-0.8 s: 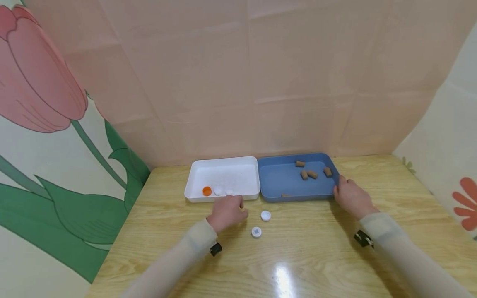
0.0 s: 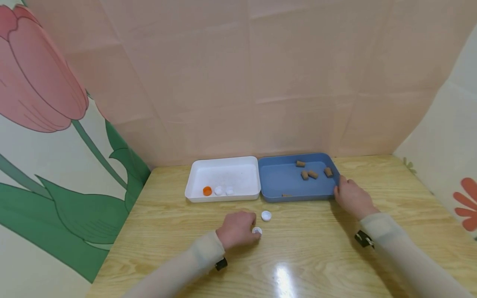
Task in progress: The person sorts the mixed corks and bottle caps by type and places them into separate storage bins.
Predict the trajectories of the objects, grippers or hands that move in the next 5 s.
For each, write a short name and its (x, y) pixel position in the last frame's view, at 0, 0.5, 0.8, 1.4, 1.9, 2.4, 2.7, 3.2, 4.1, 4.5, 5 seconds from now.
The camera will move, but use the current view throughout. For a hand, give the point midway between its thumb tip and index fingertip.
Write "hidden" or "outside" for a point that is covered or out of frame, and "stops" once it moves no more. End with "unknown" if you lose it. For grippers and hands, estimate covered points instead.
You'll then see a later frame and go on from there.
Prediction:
white bottle cap with gray mark: (257, 231) (257, 233) (258, 233) (259, 233) (257, 229) (254, 221) (250, 213) (242, 195) hidden hidden hidden
left hand: (264, 233) (264, 237) (265, 237) (266, 237) (264, 234) (262, 227) (260, 219) (252, 199) (228, 186) (219, 186) (216, 185)

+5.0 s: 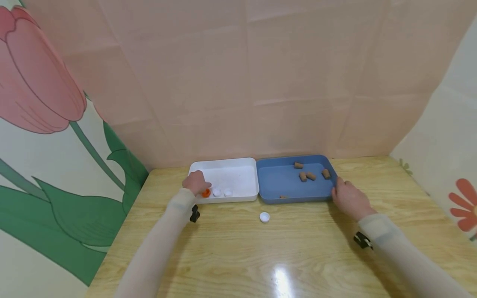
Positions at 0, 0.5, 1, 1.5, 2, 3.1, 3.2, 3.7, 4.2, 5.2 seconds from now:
plain white bottle cap: (265, 217) (265, 217) (265, 217) (265, 217) (265, 217) (265, 218) (265, 218) (265, 218) (263, 218) (244, 192)
left hand: (214, 186) (214, 187) (216, 187) (223, 189) (244, 193) (272, 222) (272, 223) (272, 220) (270, 221) (253, 194)

